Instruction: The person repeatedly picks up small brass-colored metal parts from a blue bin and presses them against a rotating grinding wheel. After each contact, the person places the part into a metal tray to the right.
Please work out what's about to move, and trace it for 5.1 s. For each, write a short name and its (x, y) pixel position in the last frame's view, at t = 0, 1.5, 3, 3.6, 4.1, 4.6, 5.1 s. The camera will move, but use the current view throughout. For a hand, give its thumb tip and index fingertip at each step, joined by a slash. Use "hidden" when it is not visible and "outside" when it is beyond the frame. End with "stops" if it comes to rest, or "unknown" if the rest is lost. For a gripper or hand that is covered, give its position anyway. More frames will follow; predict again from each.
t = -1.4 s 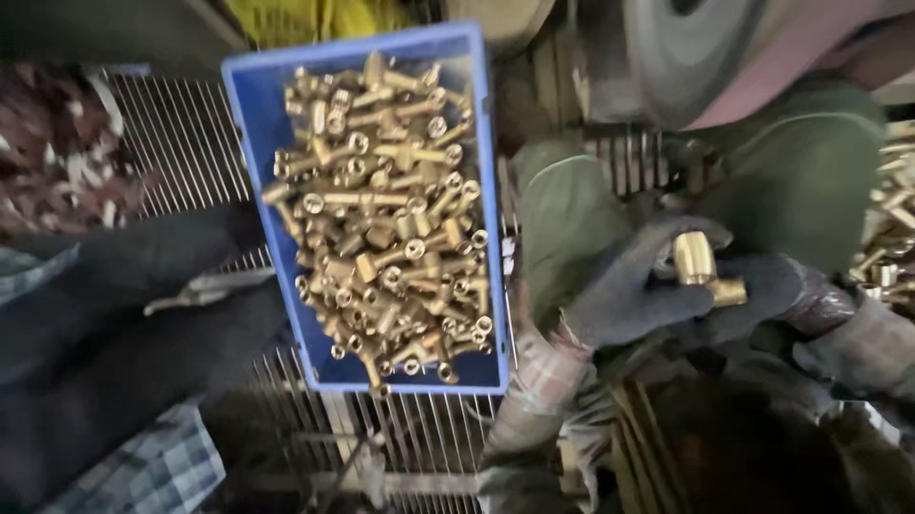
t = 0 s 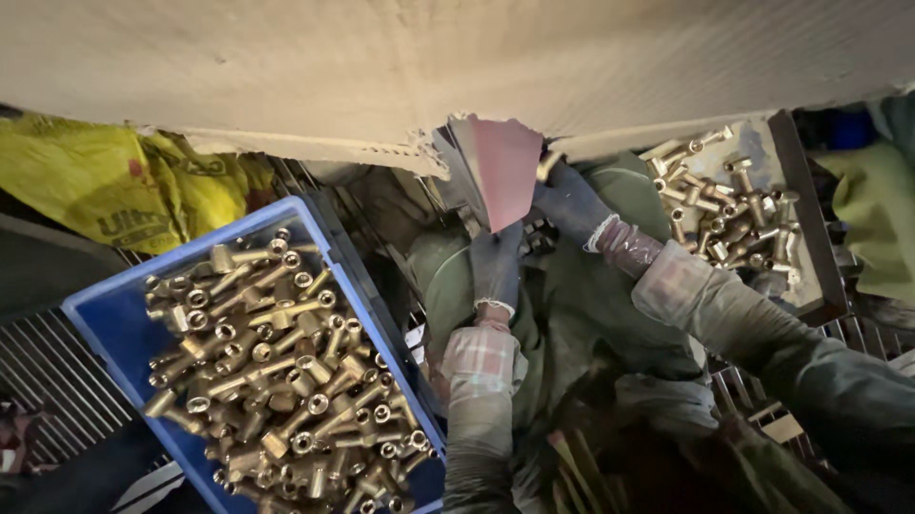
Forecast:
brass double-T pipe fitting: (545, 168) (582, 239) (638, 280) hidden hidden hidden hidden
left hand: (514, 221)/(520, 232) (535, 287)/(531, 274) (579, 321)/(569, 273) (563, 285)/(564, 272) (388, 414)/(379, 404) (372, 366)/(334, 346) (393, 443)/(378, 442)
right hand: (520, 189)/(514, 173) (562, 255)/(550, 258) (617, 302)/(607, 275) (725, 232)/(716, 225) (592, 304)/(581, 285) (541, 290)/(534, 272) (585, 327)/(578, 298)

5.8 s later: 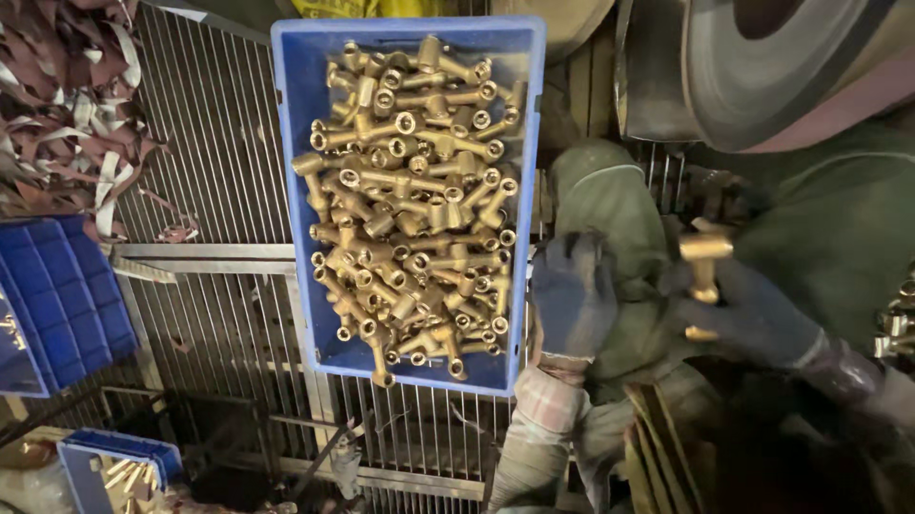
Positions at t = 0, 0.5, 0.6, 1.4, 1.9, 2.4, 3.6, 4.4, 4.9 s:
brass double-T pipe fitting: (703, 286) (751, 282) (758, 260) (731, 215) (739, 215) (732, 186) (740, 200) (746, 179) (747, 217)
left hand: (603, 249)/(592, 226) (748, 263)/(746, 246) (753, 239)/(748, 233) (727, 171)/(722, 181) (730, 167)/(724, 179) (720, 152)/(729, 158) (721, 159)/(723, 170) (722, 149)/(726, 159) (747, 179)/(747, 171)
right hand: (687, 314)/(678, 288) (714, 298)/(709, 279) (724, 281)/(719, 260) (705, 231)/(707, 217) (722, 228)/(723, 225) (710, 191)/(705, 196) (722, 210)/(723, 204) (727, 182)/(713, 185) (721, 235)/(725, 229)

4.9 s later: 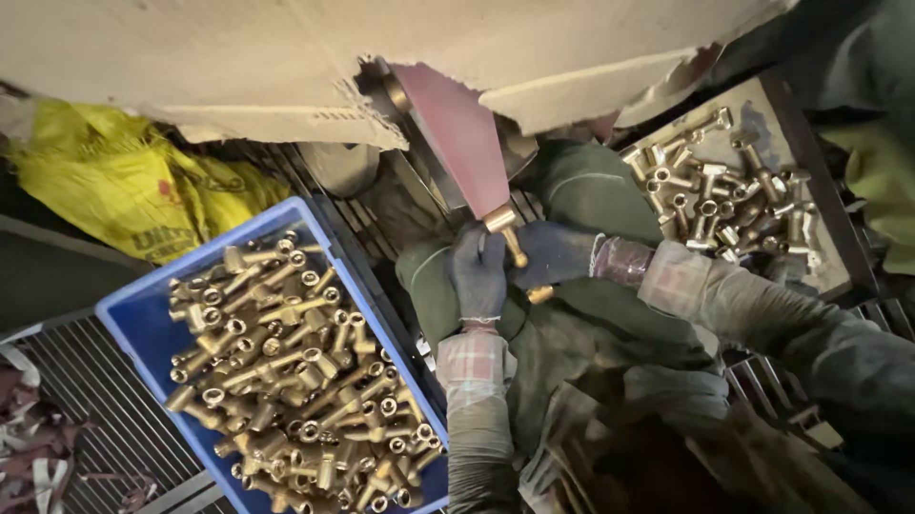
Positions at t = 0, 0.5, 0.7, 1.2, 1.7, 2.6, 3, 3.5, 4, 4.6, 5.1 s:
brass double-T pipe fitting: (520, 260) (514, 242) (506, 223) (569, 329) (525, 306) (509, 235) (520, 250) (521, 261) (517, 257) (504, 236) (523, 271)
left hand: (497, 238)/(497, 230) (494, 219)/(496, 231) (492, 220)/(497, 212) (524, 305)/(499, 278) (509, 293)/(495, 271) (487, 218)/(491, 228) (495, 223)/(501, 223) (494, 235)/(497, 247) (490, 229)/(495, 237) (481, 223)/(488, 230) (495, 242)/(496, 254)
right hand: (514, 282)/(518, 273) (499, 255)/(505, 256) (491, 237)/(490, 233) (546, 333)/(535, 317) (530, 328)/(515, 308) (495, 258)/(496, 260) (505, 275)/(511, 271) (511, 284)/(515, 281) (505, 278)/(509, 275) (493, 259)/(500, 262) (515, 290)/(521, 281)

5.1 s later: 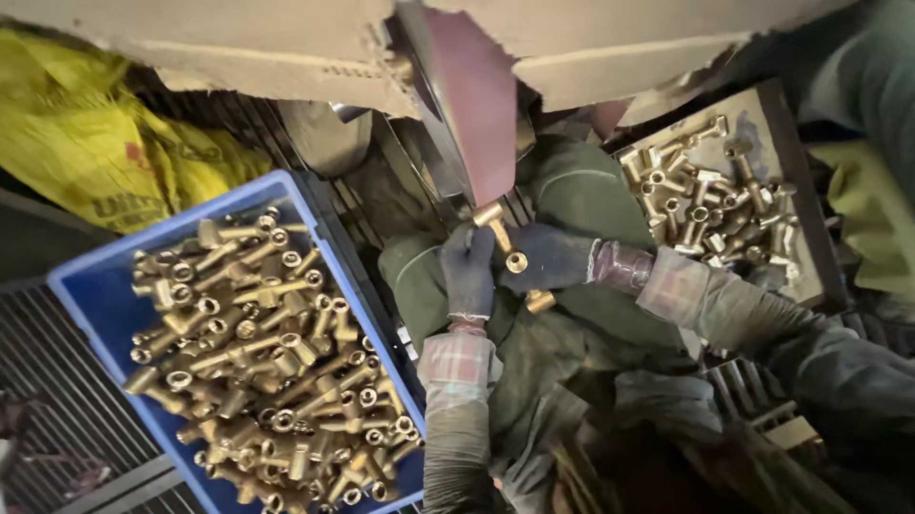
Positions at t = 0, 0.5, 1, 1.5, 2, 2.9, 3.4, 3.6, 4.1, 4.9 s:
brass double-T pipe fitting: (516, 261) (499, 219) (536, 292) (529, 326) (488, 323) (530, 155) (539, 168) (535, 160) (555, 183) (561, 237)
left hand: (490, 230)/(489, 242) (476, 210)/(483, 217) (521, 294)/(512, 273) (477, 345)/(455, 297) (494, 340)/(463, 306) (506, 197)/(507, 207) (504, 204)/(500, 210) (499, 199)/(501, 200) (520, 233)/(514, 226) (514, 280)/(507, 258)
right hand: (507, 280)/(513, 272) (490, 243)/(492, 244) (525, 313)/(516, 294) (541, 353)/(532, 335) (531, 341)/(509, 308) (513, 167)/(502, 158) (514, 179)/(506, 179) (514, 173)/(505, 169) (542, 201)/(523, 193) (547, 255)/(532, 243)

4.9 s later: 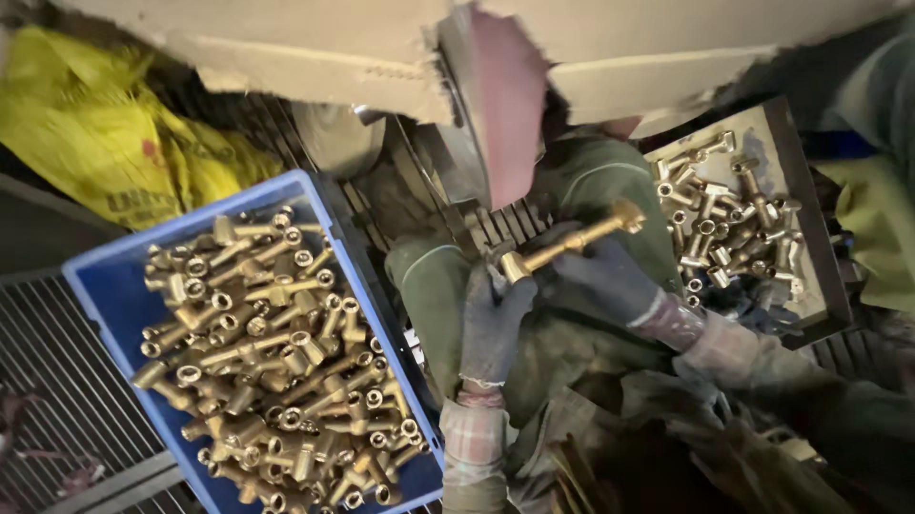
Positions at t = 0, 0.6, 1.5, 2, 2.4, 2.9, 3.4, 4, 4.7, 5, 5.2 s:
brass double-T pipe fitting: (573, 241) (539, 160) (575, 215) (582, 261) (548, 263) (523, 253) (535, 260) (511, 224) (530, 258) (520, 244) (512, 224)
left hand: (526, 283)/(519, 261) (515, 204)/(518, 225) (539, 266)/(523, 244) (519, 306)/(497, 269) (522, 243)/(528, 229) (500, 219)/(500, 233) (512, 233)/(517, 230) (494, 211)/(498, 205) (507, 229)/(510, 224) (500, 215)/(503, 219) (494, 210)/(501, 211)
right hand: (559, 259)/(544, 248) (525, 167)/(523, 161) (562, 216)/(548, 208) (551, 284)/(555, 266) (529, 290)/(521, 275) (516, 272)/(521, 265) (517, 279)/(515, 263) (497, 229)/(490, 223) (516, 276)/(516, 267) (505, 261)/(512, 260) (496, 233)/(494, 235)

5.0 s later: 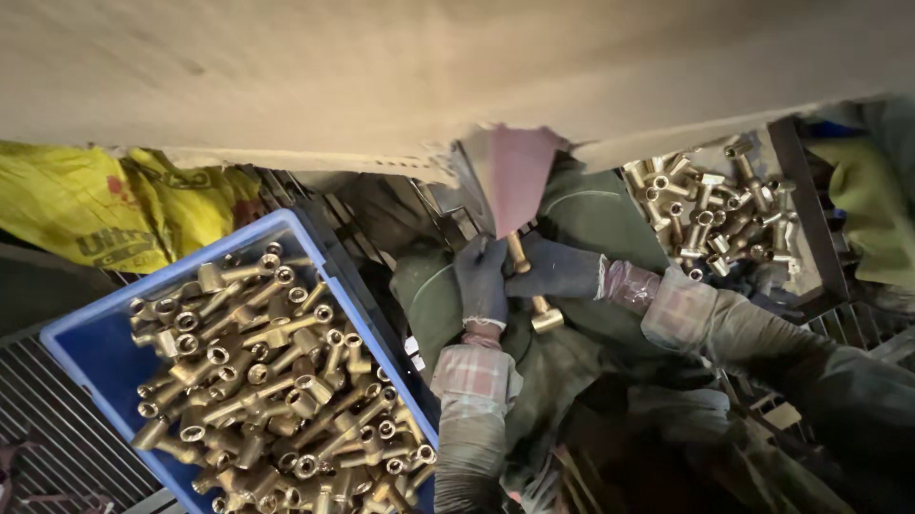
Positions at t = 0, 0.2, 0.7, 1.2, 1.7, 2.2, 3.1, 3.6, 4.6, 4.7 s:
brass double-T pipe fitting: (523, 268) (514, 249) (531, 291) (515, 255) (531, 291) (514, 258) (595, 365) (532, 326) (549, 297) (541, 285)
left hand: (499, 238)/(503, 242) (493, 233)/(501, 234) (506, 267)/(506, 263) (488, 236)/(496, 240) (503, 267)/(505, 272) (488, 236)/(496, 246) (540, 351)/(520, 320) (520, 324)/(506, 306) (518, 265)/(521, 250) (511, 259)/(517, 253)
right hand: (510, 290)/(517, 286) (499, 263)/(497, 262) (518, 311)/(514, 296) (506, 270)/(496, 267) (522, 313)/(524, 299) (506, 275)/(506, 272) (600, 397)/(592, 388) (539, 353)/(525, 300) (537, 328)/(530, 310) (533, 317)/(530, 302)

